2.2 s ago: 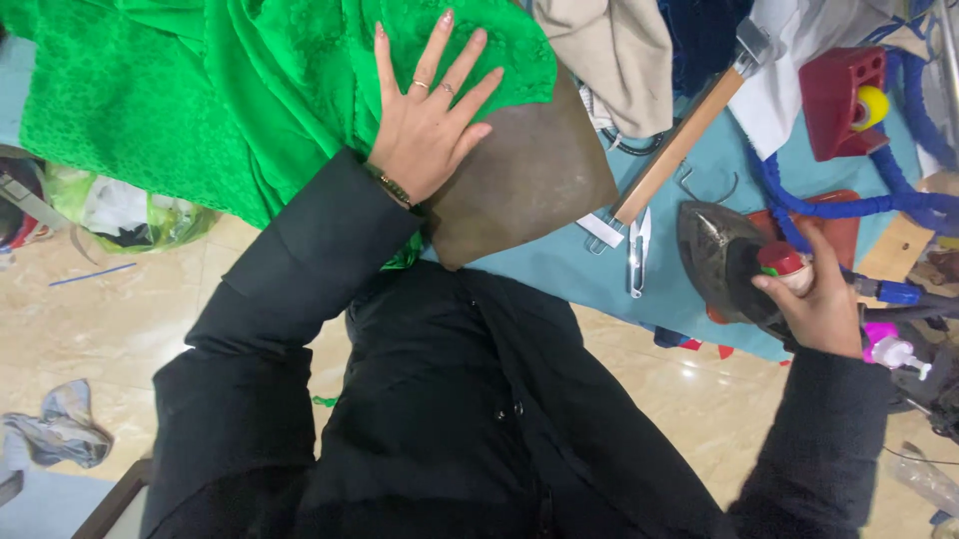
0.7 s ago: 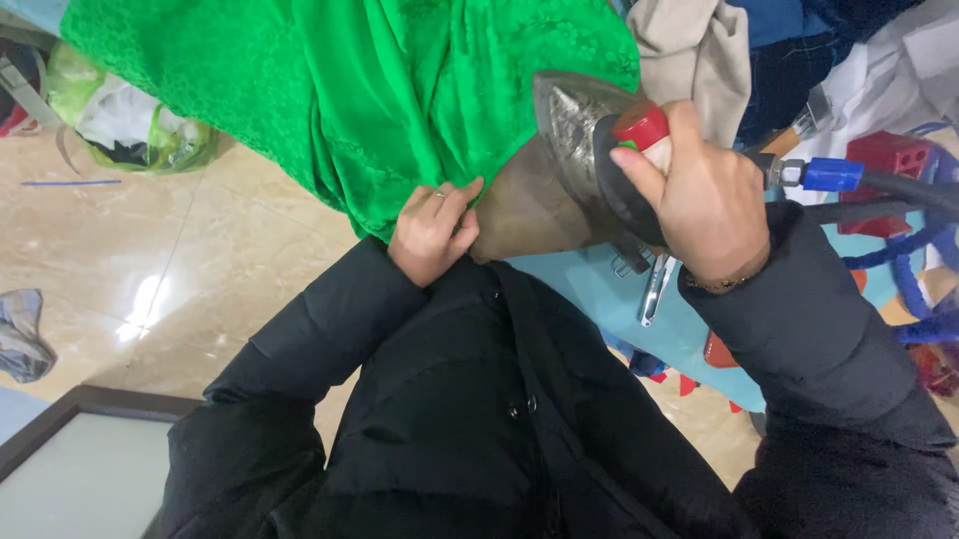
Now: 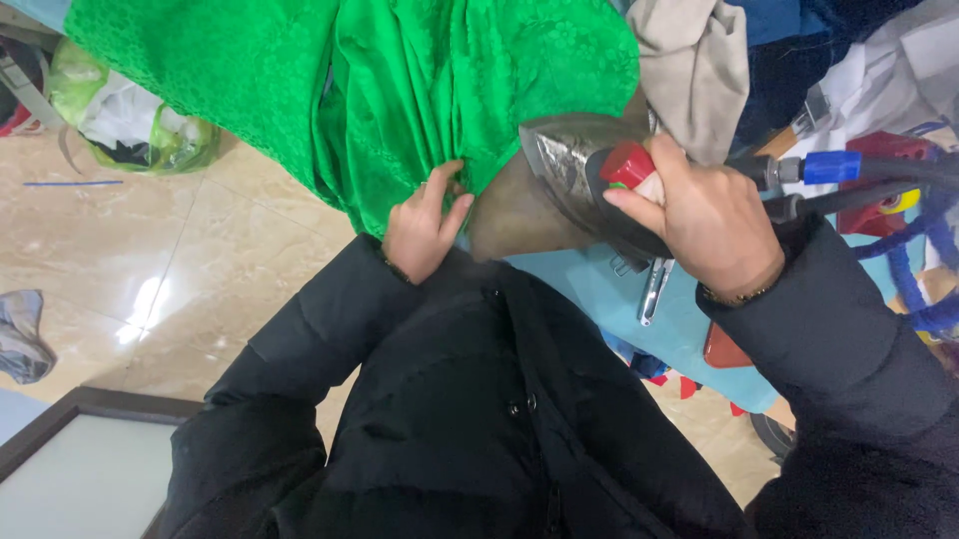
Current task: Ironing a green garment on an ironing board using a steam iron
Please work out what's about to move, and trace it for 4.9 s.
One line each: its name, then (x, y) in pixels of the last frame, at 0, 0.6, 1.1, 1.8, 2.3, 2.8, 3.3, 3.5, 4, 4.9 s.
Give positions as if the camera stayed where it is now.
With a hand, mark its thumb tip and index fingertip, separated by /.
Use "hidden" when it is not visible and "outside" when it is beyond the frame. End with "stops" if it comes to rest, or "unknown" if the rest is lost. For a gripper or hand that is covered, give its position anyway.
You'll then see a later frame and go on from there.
steam iron with red handle: (622, 180) (617, 150) (605, 154) (632, 193) (618, 157) (582, 167) (581, 161) (575, 166) (616, 211) (612, 179)
green patterned garment: (352, 90) (349, 57) (346, 71) (350, 63) (344, 66) (342, 80) (346, 94) (346, 93) (348, 76) (331, 38)
left hand: (469, 196)/(460, 164) (485, 149)/(464, 93) (478, 179)/(441, 116) (454, 194)/(458, 140) (483, 193)/(461, 134) (467, 220)/(447, 191) (443, 222)/(431, 231) (441, 219)/(430, 231) (461, 231)/(436, 217) (538, 31)/(552, 4)
right hand: (610, 200)/(657, 157) (600, 155)/(656, 119) (599, 169)/(643, 123) (627, 217)/(672, 181) (601, 177)/(654, 146) (559, 194)/(614, 158) (562, 183)/(617, 141) (556, 194)/(611, 153) (603, 234)/(658, 194) (590, 184)/(656, 167)

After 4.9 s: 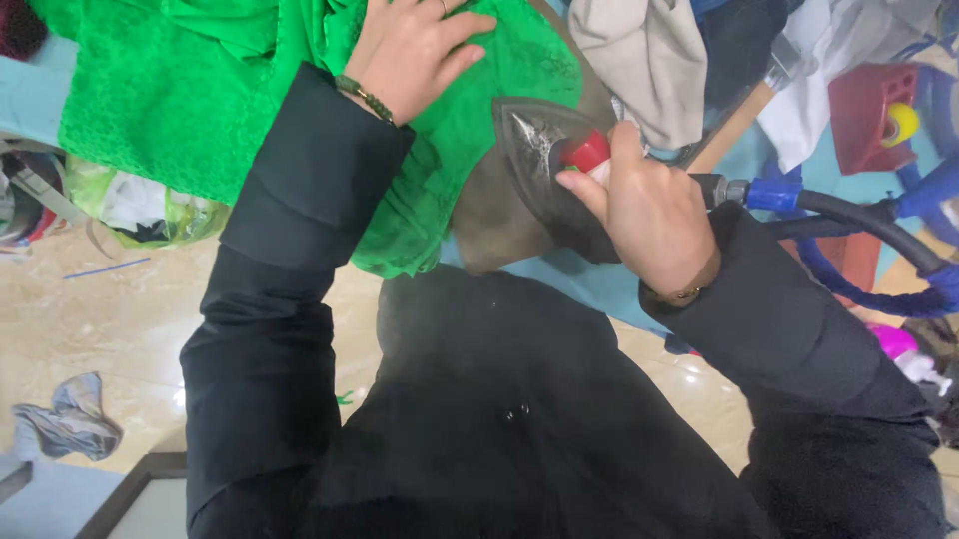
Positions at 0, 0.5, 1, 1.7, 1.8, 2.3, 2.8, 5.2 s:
steam iron with red handle: (581, 177) (526, 163) (555, 198) (537, 157) (543, 158) (681, 249) (787, 276) (815, 297)
green patterned garment: (285, 105) (273, 68) (289, 83) (312, 104) (311, 106) (317, 104) (313, 114) (284, 90)
left hand: (481, 50)/(488, 22) (456, 31)/(483, 4) unknown
right hand: (561, 185)/(621, 156) (514, 154)/(579, 126) (548, 206)/(603, 184) (519, 193)/(555, 140) (528, 193)/(564, 142) (690, 254)/(714, 226) (823, 262)/(819, 274) outside

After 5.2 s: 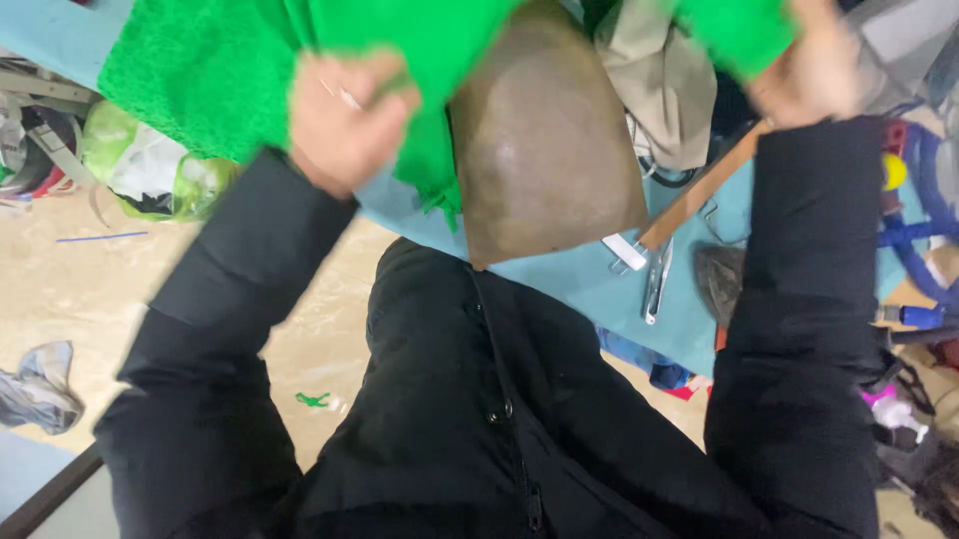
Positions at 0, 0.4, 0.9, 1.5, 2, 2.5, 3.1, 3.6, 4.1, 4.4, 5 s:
steam iron with red handle: (734, 287) (734, 287) (734, 287) (734, 287) (734, 287) (734, 287) (734, 287) (796, 306) (717, 270) (688, 251) (677, 256)
green patterned garment: (330, 52) (416, 111) (404, 83) (410, 76) (418, 79) (402, 76) stops
left hand: (411, 94)/(398, 98) (518, 268)/(487, 244) (592, 139)/(623, 85) (613, 182)/(642, 126) (616, 203)/(649, 150) (614, 149)/(637, 106) (619, 156)/(639, 109) (602, 161)/(625, 116) (584, 150)/(622, 119) (559, 152)/(606, 108) (563, 167)/(600, 96)
right hand: (768, 14)/(742, 6) (701, 139)/(714, 134) (647, 191)/(665, 161) (642, 219)/(652, 208) (660, 241)/(664, 222) (614, 232)/(672, 207) (587, 257)/(640, 219) (788, 322)/(831, 279) (712, 268)/(747, 247) (675, 256)/(714, 246) (665, 262)/(711, 256)

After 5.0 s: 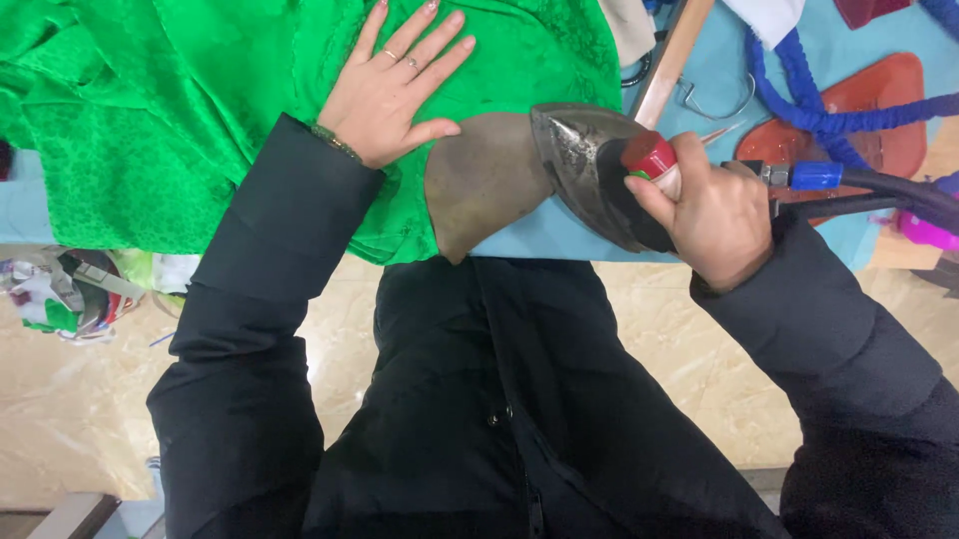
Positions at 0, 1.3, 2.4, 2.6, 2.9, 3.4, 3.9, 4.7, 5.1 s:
steam iron with red handle: (632, 177) (559, 153) (503, 115) (507, 121) (553, 145) (526, 166) (512, 162) (519, 135) (497, 171)
green patterned garment: (292, 90) (292, 90) (292, 90) (292, 90) (292, 90) (307, 139) (305, 133) (308, 136) (308, 144)
left hand: (469, 136)/(473, 41) (454, 232)/(429, 175) unknown
right hand: (629, 183)/(679, 156) (552, 161)/(603, 128) (490, 105)/(550, 48) (495, 105)/(551, 53) (556, 169)/(592, 117) (529, 192)/(561, 144) (507, 173)/(555, 134) (518, 137)/(559, 72) (492, 193)/(521, 130)

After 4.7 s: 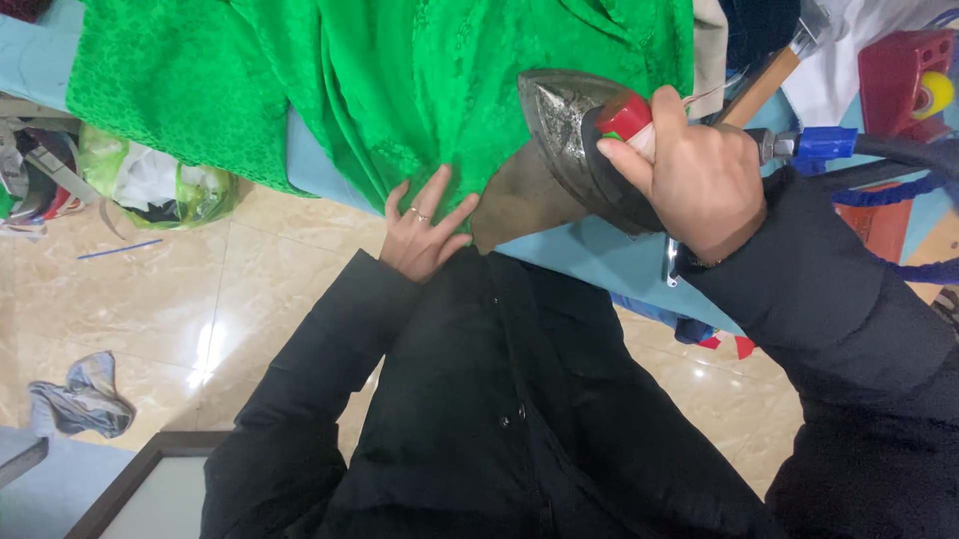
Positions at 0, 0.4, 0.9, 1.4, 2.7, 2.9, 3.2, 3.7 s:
steam iron with red handle: (611, 147) (584, 173) (590, 192) (652, 207) (796, 281) (818, 273) (815, 274) (799, 267)
left hand: (474, 231)/(478, 197) (480, 257)/(477, 210) (473, 261)/(460, 219) (483, 219)/(471, 166) (482, 200)/(432, 135) (494, 203)/(449, 135) (494, 200)/(450, 136) (475, 204)/(437, 147)
right hand: (604, 149)/(665, 103) (568, 193)/(619, 142) (580, 230)/(620, 191) (647, 229)/(690, 192) (807, 273)/(819, 275) (851, 261)/(856, 272) (850, 266)/(850, 274) (823, 128)/(867, 87)

